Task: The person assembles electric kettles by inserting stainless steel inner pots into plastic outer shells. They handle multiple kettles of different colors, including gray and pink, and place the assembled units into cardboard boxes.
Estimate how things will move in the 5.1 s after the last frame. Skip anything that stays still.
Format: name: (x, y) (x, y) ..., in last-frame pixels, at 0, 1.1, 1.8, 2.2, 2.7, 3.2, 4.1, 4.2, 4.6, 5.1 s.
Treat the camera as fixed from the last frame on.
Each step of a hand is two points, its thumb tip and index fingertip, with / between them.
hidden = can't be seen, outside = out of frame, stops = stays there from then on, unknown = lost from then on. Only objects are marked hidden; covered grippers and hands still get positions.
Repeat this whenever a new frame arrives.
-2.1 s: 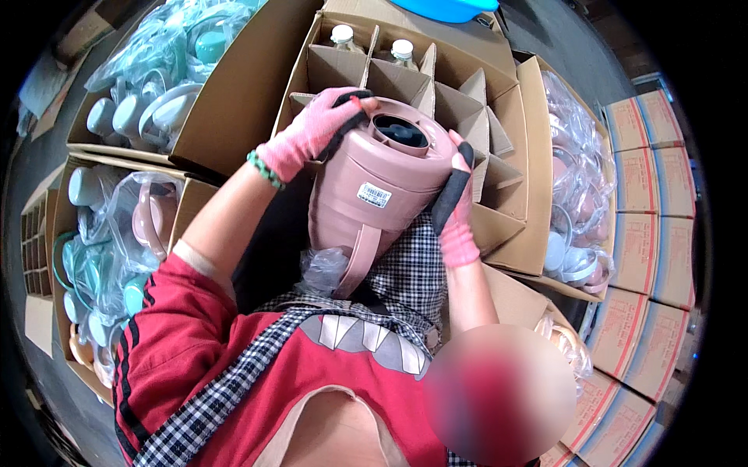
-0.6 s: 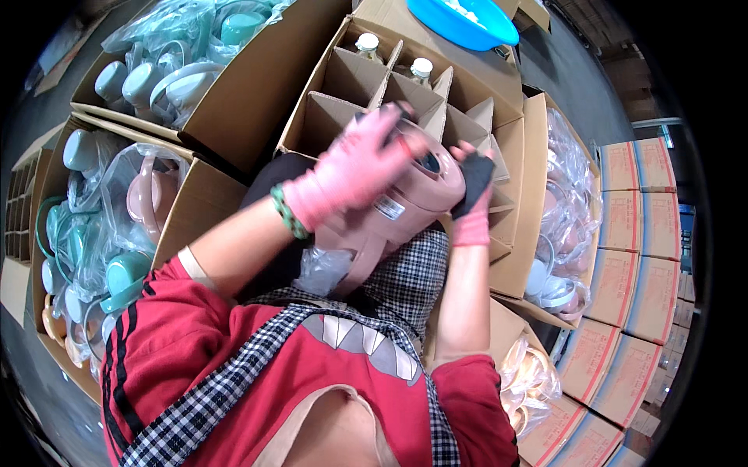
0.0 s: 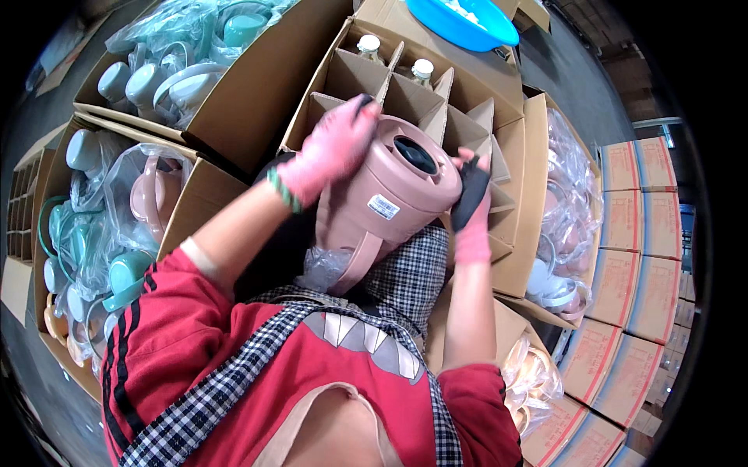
pink kettle shell: (374, 208) (380, 216) (369, 227) (376, 225) (374, 226) (372, 216) (414, 227) (395, 211) stops
pink base cap: (413, 159) (420, 165) (395, 203) (393, 196) (382, 188) (396, 185) (532, 230) (486, 191) (472, 145) (472, 145)
clear plastic bag: (324, 269) (324, 269) (324, 269) (324, 269) (324, 269) (324, 269) (93, 18) hidden (344, 67) (488, 124)
left hand: (381, 107)/(379, 104) (406, 152)/(397, 120) (390, 158)/(410, 148) (407, 145)/(413, 150) (407, 144)/(403, 153) (395, 132)/(393, 151) unknown
right hand: (488, 154)/(455, 154) (485, 150)/(456, 152) (419, 202)/(433, 186) (438, 202)/(441, 188) (441, 211)/(438, 197) (448, 181)/(442, 197) (410, 294)/(404, 303) (388, 278)/(381, 290) (428, 251)/(443, 237) (520, 176)/(506, 156)

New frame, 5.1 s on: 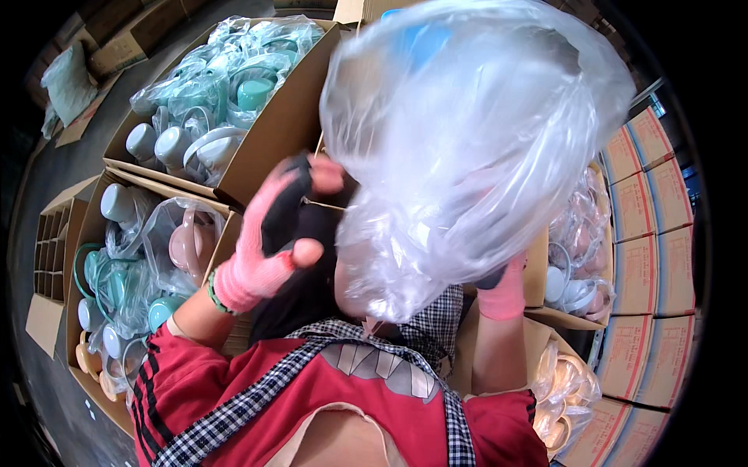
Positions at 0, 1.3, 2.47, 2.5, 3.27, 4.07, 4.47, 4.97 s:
pink kettle shell: (380, 257) (380, 257) (406, 249) (407, 251) (374, 239) (245, 258) (201, 238) (85, 284)
clear plastic bag: (462, 152) (486, 105) (430, 208) (431, 209) (397, 188) (247, 227) (194, 208) (90, 294)
left hand: (329, 288)/(339, 179) (369, 124)/(368, 116) (409, 214)/(382, 155) (417, 211)/(386, 146) (401, 288)/(402, 274) (252, 313)/(251, 304) (198, 282)/(207, 282) (128, 268)/(138, 247)
right hand: (493, 187)/(483, 174) (475, 189)/(479, 177) (392, 333)/(396, 318) (390, 331)/(395, 316) (406, 315)/(408, 293) (420, 318)/(412, 288) (398, 303)/(415, 255) (83, 213)/(103, 207)

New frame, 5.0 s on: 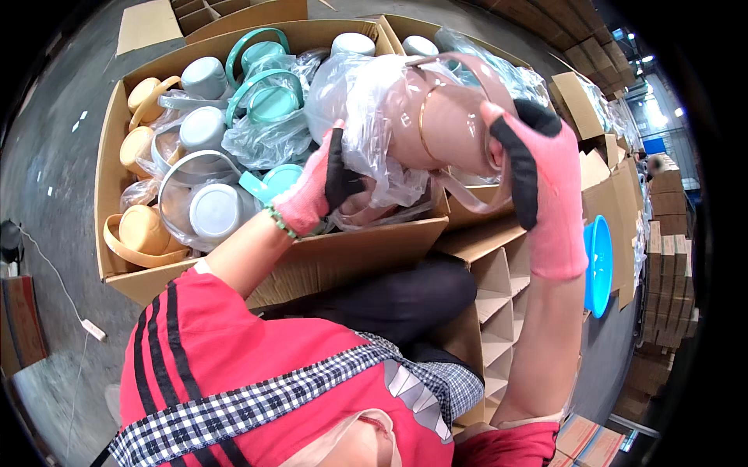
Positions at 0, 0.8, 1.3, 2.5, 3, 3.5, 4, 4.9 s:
pink kettle shell: (403, 123) (380, 102) (387, 118) stops
gray kettle shell: (353, 49) (353, 49) (353, 49) (600, 180) (529, 356) (478, 324) (472, 347) (454, 382)
clear plastic bag: hidden hidden hidden (620, 249) (510, 378) (446, 329) (429, 349) (468, 324)
left hand: (345, 125)/(366, 124) (340, 118)/(344, 107) (337, 63)/(332, 73) unknown
right hand: (495, 107)/(497, 132) (548, 186)/(551, 174) (448, 315)/(465, 301) (487, 291)/(517, 276) (514, 373)/(513, 352) (477, 375)/(477, 351) (472, 414)/(478, 396) (447, 423)/(458, 412)

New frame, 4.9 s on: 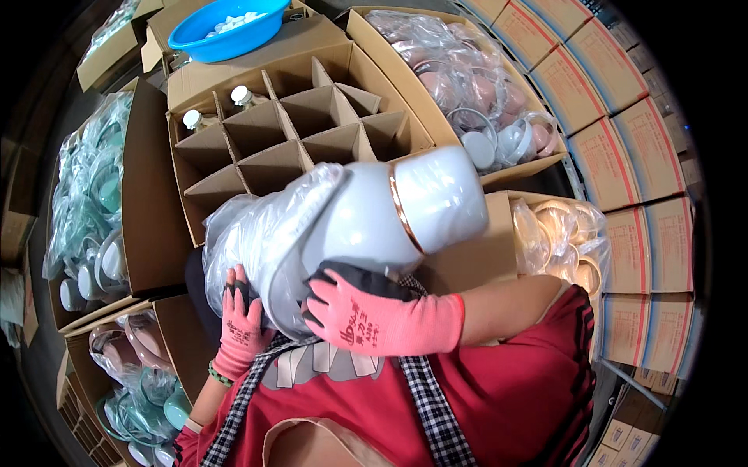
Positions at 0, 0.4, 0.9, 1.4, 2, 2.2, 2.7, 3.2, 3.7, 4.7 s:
gray kettle shell: (345, 228) (317, 164) (284, 231) (285, 228) (269, 229) (274, 230) (285, 228) stops
clear plastic bag: (257, 239) (237, 246) (265, 303) (299, 315) stops
gray base cap: hidden (178, 146) (253, 157) (262, 155) (232, 164) (238, 162) (221, 121) (193, 107) (163, 130) (162, 134)
shiny silver inner pot: (243, 100) (243, 100) (243, 100) (243, 100) (243, 100) (243, 100) hidden hidden hidden (227, 70)
left hand: (265, 323)/(256, 304) (249, 321)/(246, 303) (269, 345)/(262, 331) (236, 176)/(227, 156) (211, 163)/(202, 154) (201, 165)/(188, 154) (223, 204)/(192, 147) (199, 130)/(181, 130) (165, 139)/(161, 146) (154, 163)/(156, 151)
right hand: (336, 321)/(322, 304) (408, 157)/(411, 132) (313, 318)/(313, 296) (315, 119)/(299, 132) (294, 136)/(287, 129) (291, 124)/(282, 130) (311, 53)/(267, 63) (206, 97)/(233, 118) (185, 90)/(205, 128) (247, 31)/(254, 14)

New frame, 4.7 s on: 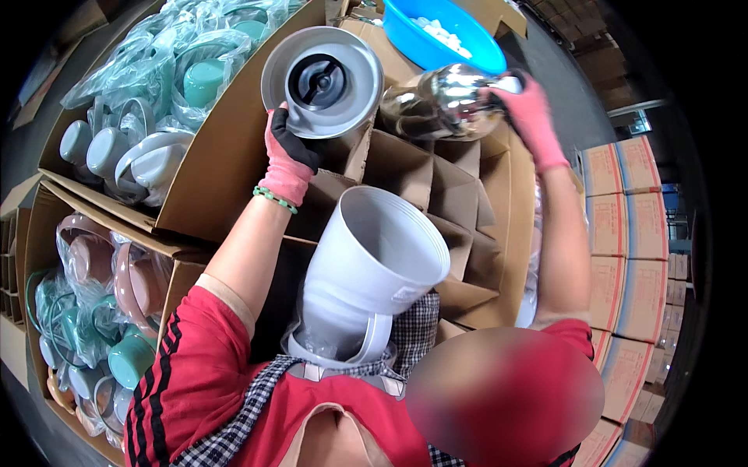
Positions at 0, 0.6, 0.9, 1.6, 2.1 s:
gray kettle shell: (365, 274) (365, 274) (365, 274) (361, 300) (373, 310)
gray base cap: (321, 82) (200, 140) (278, 158) (267, 228) (418, 168)
shiny silver inner pot: (444, 103) (394, 115) (442, 171) (377, 232) (393, 258)
left hand: (287, 103)/(297, 90) (282, 91)/(300, 90) (340, 144)/(356, 137) (330, 202)/(361, 190) (359, 180)/(359, 98)
right hand: (489, 89)/(502, 78) (418, 244)/(446, 183) (484, 199)/(446, 176) (380, 247)/(393, 218) (525, 167)/(464, 144)

